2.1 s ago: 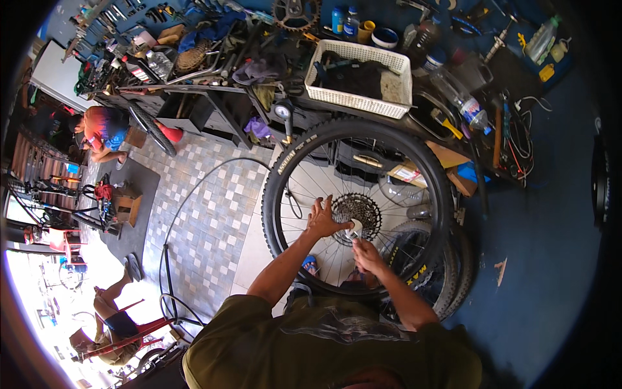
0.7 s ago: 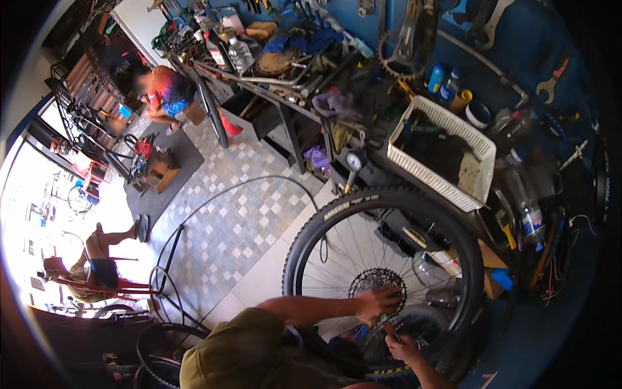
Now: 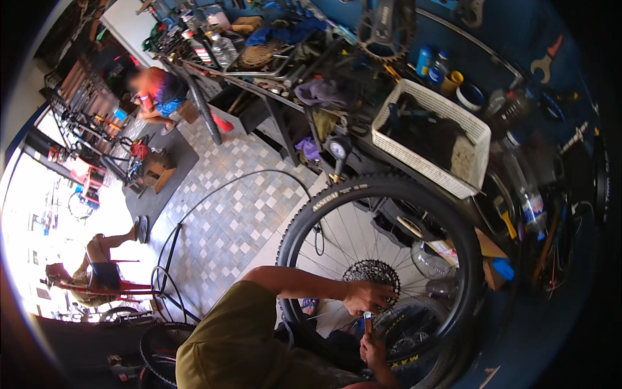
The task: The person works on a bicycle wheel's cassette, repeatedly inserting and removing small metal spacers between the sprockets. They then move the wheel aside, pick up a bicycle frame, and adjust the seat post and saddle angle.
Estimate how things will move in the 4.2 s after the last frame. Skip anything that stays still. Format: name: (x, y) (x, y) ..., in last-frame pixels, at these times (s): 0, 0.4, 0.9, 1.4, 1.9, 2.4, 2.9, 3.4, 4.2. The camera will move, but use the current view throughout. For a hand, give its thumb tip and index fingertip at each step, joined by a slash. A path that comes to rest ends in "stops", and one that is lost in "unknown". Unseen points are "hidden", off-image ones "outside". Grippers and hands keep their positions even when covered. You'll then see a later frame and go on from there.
adjustable wrench with brown handle: (368, 326) (366, 327) (360, 326) (356, 323) (370, 305) (381, 317) (390, 334) (407, 309) (466, 160)
left hand: (361, 312)/(371, 308) (360, 311)/(366, 310) (359, 310)/(364, 308) (356, 310)/(364, 308) (362, 305)/(391, 293) (359, 298)/(374, 289) (367, 294)/(373, 287) (418, 150)/(416, 130) (288, 269)/(279, 257)
right hand: (364, 336)/(364, 345) (360, 337)/(359, 345) (357, 335)/(354, 345) (351, 332)/(348, 343) (361, 301)/(361, 305) (377, 316)/(375, 317) (384, 331)/(383, 331) (403, 315)/(416, 293) (469, 174)/(464, 158)

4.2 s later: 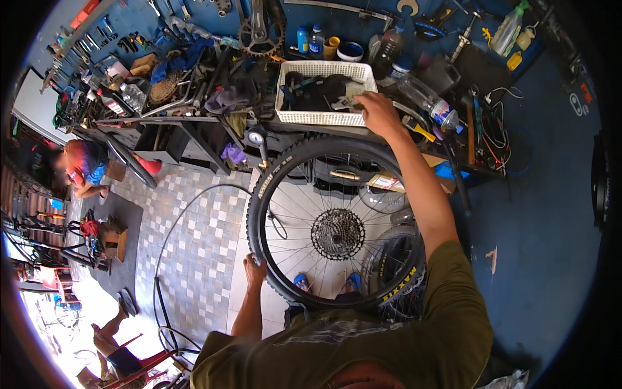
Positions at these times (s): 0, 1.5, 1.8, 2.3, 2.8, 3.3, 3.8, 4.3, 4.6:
bicycle wheel with Maxxis tire and cassette: (337, 227) (340, 226) (341, 225) (336, 236) (319, 267) (287, 276) (222, 320) (198, 374) (209, 378)
left hand: (265, 259)/(253, 253) (263, 246)/(248, 254) (275, 254)/(259, 256) (263, 264)/(249, 264) (239, 289)/(246, 298) (234, 316)/(240, 323) (165, 349)/(162, 344) (189, 376)/(178, 385) (211, 381)/outside
right hand: (369, 110)/(359, 100) (423, 219)/(429, 218) (420, 226)/(430, 220) (427, 236)/(435, 229) (407, 253)/(416, 246) (356, 237)/(366, 232) (296, 267)/(307, 272) (265, 266)/(272, 263) (301, 261)/(311, 253)

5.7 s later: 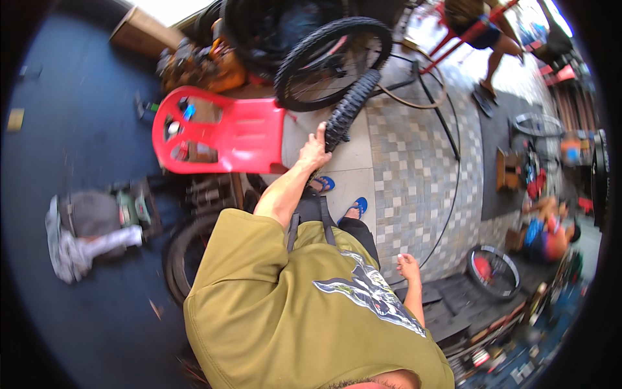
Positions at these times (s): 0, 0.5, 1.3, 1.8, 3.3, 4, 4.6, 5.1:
bicycle wheel with Maxxis tire and cassette: (345, 117) (310, 196) (240, 268) (223, 242) hidden hidden hidden hidden
tire inflator with pressure gauge: (347, 379) (347, 379) (347, 379) (347, 379) (347, 379) (347, 379) (343, 371) outside
long black air hose: (455, 199) (455, 199) (455, 199) (455, 199) (455, 199) (455, 199) (455, 199) (445, 347)
left hand: (330, 156)/(321, 124) (303, 228)/(295, 200) (232, 269)/(212, 249) (200, 251)/(184, 239) (349, 246)/(340, 242) (345, 220)/(343, 217) (362, 293)/(369, 297) (376, 373)/(383, 374)
right hand: (398, 255)/(399, 255) (428, 219)/(429, 218) (368, 243)/(371, 241) (380, 251)/(384, 248) (365, 314)/(360, 316) (312, 317)/(310, 317) (352, 353)/(344, 349) (381, 387)/(380, 381)

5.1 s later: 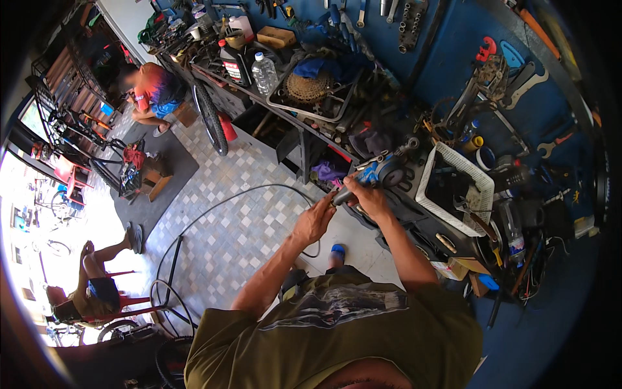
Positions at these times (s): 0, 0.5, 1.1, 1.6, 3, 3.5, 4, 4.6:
tire inflator with pressure gauge: (367, 175) (324, 191) (327, 211) (388, 194) hidden hidden (378, 203) (378, 203)
long black air hose: (225, 199) (204, 200) (218, 193) (225, 189) (201, 178) (176, 190) (185, 198) (207, 186)
metal air blow gun: hidden hidden hidden hidden (348, 82) (237, 139) (255, 185) (320, 176)
left hand: (336, 211)/(334, 193) (302, 218)/(298, 211) (299, 236)/(296, 232) (279, 232)/(278, 232) (256, 206)/(255, 206) (236, 189)/(235, 186) (246, 213)/(248, 220) (298, 189)/(301, 205)
right hand: (348, 180)/(347, 181) (319, 189)/(317, 194) (321, 210)/(321, 215) (375, 198)/(381, 205) (342, 74)/(351, 68) (230, 131)/(228, 121) (243, 189)/(242, 185) (304, 189)/(311, 184)

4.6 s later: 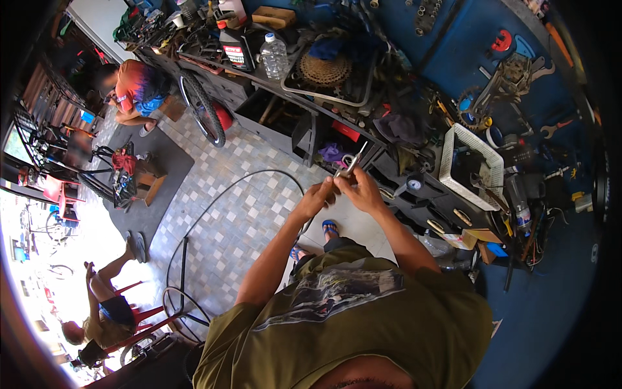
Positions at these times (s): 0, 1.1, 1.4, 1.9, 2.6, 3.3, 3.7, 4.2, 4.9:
metal air blow gun: (351, 163) (386, 149) hidden hidden hidden hidden hidden hidden hidden
left hand: (332, 180)/(333, 195) (278, 291)/(276, 295) (235, 283)/(240, 286) (156, 255)/(165, 258) (132, 261)/(135, 263) (82, 243)/(86, 247) (80, 246)/(81, 246) (59, 256)/(59, 256) (58, 261)/(60, 261)
right hand: (339, 179)/(343, 173) (323, 207)/(326, 207) (235, 203)/(239, 200) (194, 189)/(198, 186) (106, 201)/(109, 200) (84, 199)/(87, 197) (71, 206)/(74, 205) (58, 222)/(60, 221) (57, 250)/(59, 248)

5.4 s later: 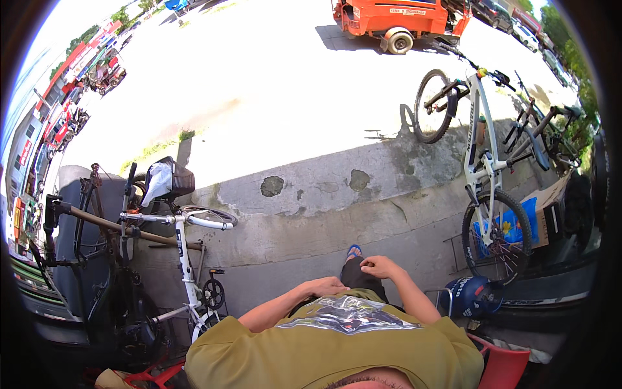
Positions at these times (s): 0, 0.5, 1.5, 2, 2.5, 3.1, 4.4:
left hand: (350, 288)/(338, 296) (331, 161)/(326, 166) (354, 68)/(352, 69) (371, 60)/(370, 61) (422, 47)/(420, 48) (450, 62)/(449, 63) (557, 130)/(561, 139)
right hand: (363, 269)/(363, 265) (378, 158)/(379, 160) (399, 96)/(399, 100) (420, 66)/(420, 69) (440, 71)/(440, 75) (484, 83)/(485, 87) (529, 129)/(529, 132)

